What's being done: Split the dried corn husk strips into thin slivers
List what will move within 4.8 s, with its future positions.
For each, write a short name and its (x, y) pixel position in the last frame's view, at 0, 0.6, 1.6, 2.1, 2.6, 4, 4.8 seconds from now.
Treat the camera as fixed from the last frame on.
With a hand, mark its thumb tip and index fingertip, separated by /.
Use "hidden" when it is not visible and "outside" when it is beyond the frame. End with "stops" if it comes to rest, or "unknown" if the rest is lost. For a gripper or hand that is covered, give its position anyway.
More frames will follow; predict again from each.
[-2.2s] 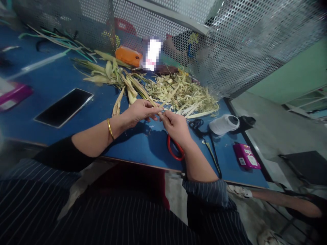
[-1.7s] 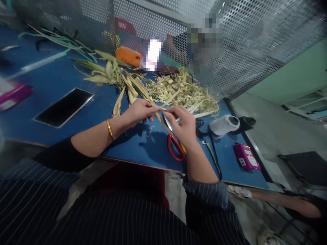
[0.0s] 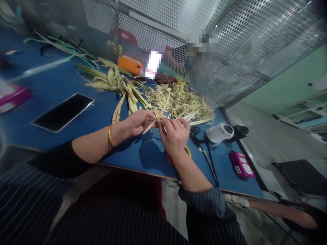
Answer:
dried corn husk strip: (157, 118) (157, 118) (155, 119) (163, 121) (161, 117) (160, 116) (162, 120)
left hand: (158, 120)/(154, 118) (164, 123)/(165, 120) (159, 118)/(156, 114) (163, 125)/(163, 128) (162, 116)/(158, 119) (162, 119)/(157, 114) (162, 124)/(161, 122)
right hand: (161, 123)/(160, 125) (156, 126)/(154, 127) (161, 128)/(154, 125) (168, 118)/(170, 124) (166, 119)/(168, 117) (165, 121)/(166, 128) (164, 120)/(166, 122)

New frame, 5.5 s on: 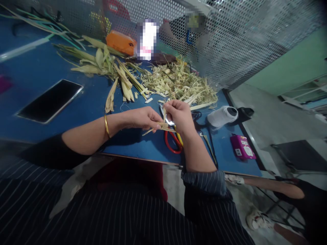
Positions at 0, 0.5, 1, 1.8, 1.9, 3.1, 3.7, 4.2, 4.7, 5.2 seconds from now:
dried corn husk strip: (164, 125) (164, 124) (156, 108) (152, 102) (153, 102) (152, 103) (155, 105) (156, 110) (160, 113) (159, 115)
left hand: (163, 129)/(157, 131) (166, 129)/(154, 132) (161, 112)/(155, 118) (156, 111)/(152, 113) (158, 110)/(152, 112) (157, 100)/(155, 101) (157, 101)/(154, 101) (163, 111)/(159, 114) (162, 112)/(161, 116) (164, 119)/(152, 125)
right hand: (163, 103)/(167, 110) (164, 99)/(167, 107) (165, 102)/(166, 108) (146, 118)/(145, 117) (146, 117)/(146, 117) (159, 105)/(161, 107) (163, 102)/(161, 116) (164, 99)/(163, 106) (170, 96)/(167, 104) (157, 106)/(160, 113)

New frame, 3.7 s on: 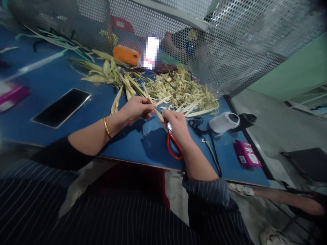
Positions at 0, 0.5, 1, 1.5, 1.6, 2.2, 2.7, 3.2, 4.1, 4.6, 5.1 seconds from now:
dried corn husk strip: (157, 112) (158, 116) (162, 119) (160, 121) (160, 123) (157, 107) (156, 111) (156, 109) (159, 115) (161, 114) (161, 123)
left hand: (159, 108)/(156, 108) (165, 117)/(161, 120) (164, 118)/(162, 122) (165, 124)/(154, 131) (165, 125)/(154, 130) (163, 106)/(161, 107) (163, 108)/(160, 108) (162, 109)/(160, 107) (165, 116)/(161, 121) (164, 117)/(164, 122) (163, 130)/(155, 132)
right hand: (165, 108)/(163, 122) (165, 106)/(164, 112) (171, 103)/(168, 111) (159, 112)/(162, 119) (161, 112)/(164, 119) (167, 109)/(165, 117) (153, 116)/(158, 126) (164, 109)/(164, 112) (168, 105)/(166, 113) (173, 105)/(176, 99) (163, 111)/(165, 119)

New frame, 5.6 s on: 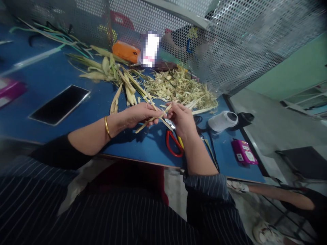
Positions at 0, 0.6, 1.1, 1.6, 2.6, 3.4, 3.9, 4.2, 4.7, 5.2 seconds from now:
dried corn husk strip: (161, 115) (159, 109) (161, 108) (159, 112) (157, 107) (156, 115) (154, 113) (154, 108) (160, 112) (155, 107)
left hand: (165, 115)/(165, 120) (164, 108)/(164, 110) (162, 110)/(164, 109) (163, 111)/(161, 115) (160, 107)/(159, 111) (159, 114)/(158, 119) unknown
right hand: (174, 101)/(171, 107) (165, 109)/(164, 111) (169, 106)/(169, 113) (166, 109)/(167, 113) (173, 103)/(169, 105) (164, 113)/(163, 116) (156, 117)/(155, 118) (150, 121)/(149, 121) (165, 107)/(165, 112) (162, 113)/(158, 114)

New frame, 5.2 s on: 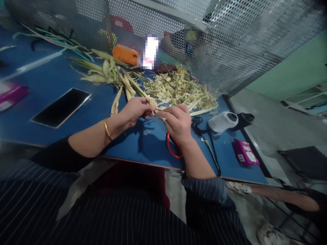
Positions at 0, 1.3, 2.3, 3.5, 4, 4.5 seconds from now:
dried corn husk strip: (155, 108) (158, 107) (160, 111) (161, 113) stops
left hand: (158, 109)/(156, 108) (163, 109)/(158, 110) (162, 113)/(158, 109) (161, 115)/(158, 111) (161, 117)/(160, 114) (162, 117)/(161, 114)
right hand: (162, 115)/(158, 115) (158, 115)/(160, 118) (164, 109)/(168, 112) stops

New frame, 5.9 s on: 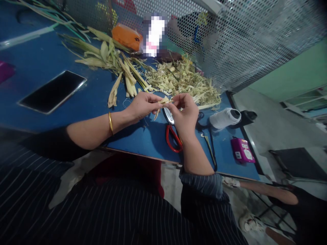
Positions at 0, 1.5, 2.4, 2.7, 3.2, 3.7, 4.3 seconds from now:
dried corn husk strip: (163, 103) (162, 100) (159, 94) (161, 95) (162, 95) (161, 95) (160, 97)
left hand: (164, 107)/(165, 107) (166, 103)/(161, 109) (167, 97)/(160, 100) (168, 100)/(162, 102) (167, 101)/(163, 102) (166, 99)/(161, 102) (167, 98)/(160, 98)
right hand: (167, 102)/(172, 100) (178, 99)/(176, 92) (155, 111)/(150, 107) (154, 111)/(149, 108) (157, 109)/(153, 106) (155, 109)/(156, 111) (155, 114)/(154, 118)

